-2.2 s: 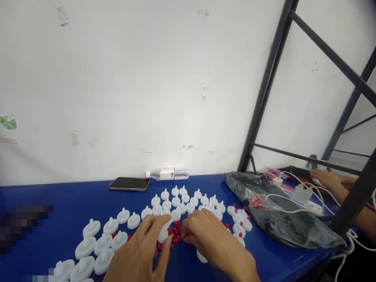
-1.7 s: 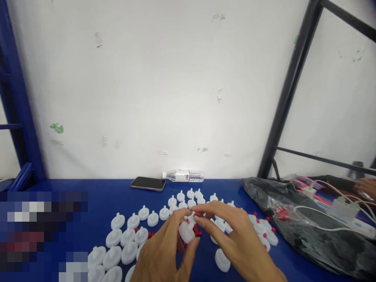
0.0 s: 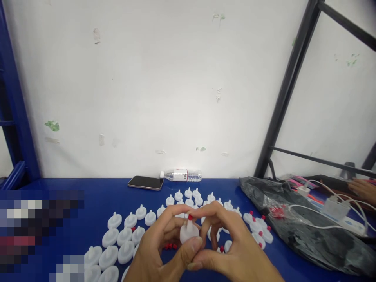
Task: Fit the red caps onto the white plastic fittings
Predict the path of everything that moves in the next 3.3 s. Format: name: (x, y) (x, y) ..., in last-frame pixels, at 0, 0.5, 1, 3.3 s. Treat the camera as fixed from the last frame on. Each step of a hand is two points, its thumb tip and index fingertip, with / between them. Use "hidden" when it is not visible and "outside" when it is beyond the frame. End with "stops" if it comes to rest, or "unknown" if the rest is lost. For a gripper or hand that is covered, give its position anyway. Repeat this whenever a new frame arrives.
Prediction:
white plastic fitting: (189, 233) (192, 241) (191, 237) (196, 226)
small red cap: (190, 217) (190, 224) hidden (206, 223)
left hand: (200, 231)/(193, 210) (191, 224)/(194, 217) (189, 222)/(203, 222) (197, 226)/(194, 210)
right hand: (188, 264)/(188, 220) (183, 263)/(185, 226) (186, 251)/(183, 225) (203, 224)/(201, 222)

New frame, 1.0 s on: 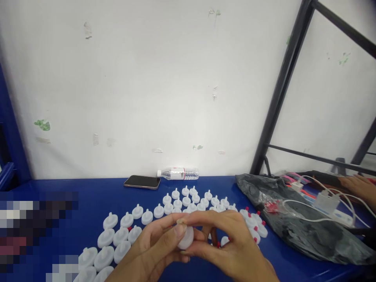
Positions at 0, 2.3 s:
white plastic fitting: (186, 237) (191, 226)
left hand: (184, 222)/(198, 221) (192, 225)/(189, 210)
right hand: (181, 251)/(178, 225) (199, 223)/(197, 222)

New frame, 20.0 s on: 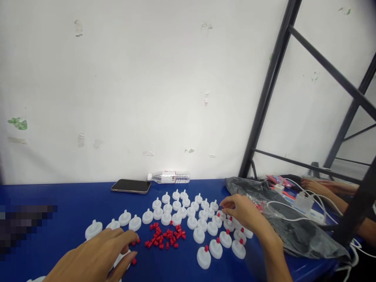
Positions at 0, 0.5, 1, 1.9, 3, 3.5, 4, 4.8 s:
white plastic fitting: hidden hidden (169, 240) (182, 223) (181, 232) (166, 251) (183, 222) (230, 210)
right hand: (226, 208)/(221, 207) (221, 193)/(216, 194) (163, 266)/(161, 218) (173, 234)/(173, 221) (179, 238)/(170, 232) (170, 260)/(168, 266) (189, 226)/(188, 223) (229, 203)/(222, 202)

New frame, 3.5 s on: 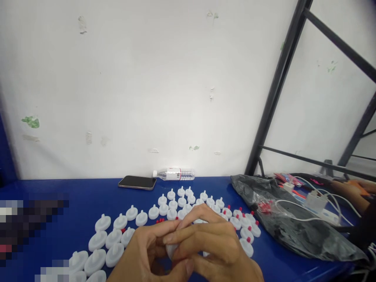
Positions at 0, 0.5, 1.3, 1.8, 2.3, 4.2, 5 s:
white plastic fitting: (172, 249) (189, 220) (236, 208) (236, 208) (236, 208) (241, 210) (241, 210)
small red cap: hidden (202, 224) hidden hidden hidden (243, 204) (243, 204)
right hand: (175, 258)/(174, 263) (195, 224)/(193, 221) (235, 201)/(227, 200) (236, 201)/(228, 202) (237, 203)/(230, 204) (178, 246)/(176, 223) (172, 255)/(168, 216)

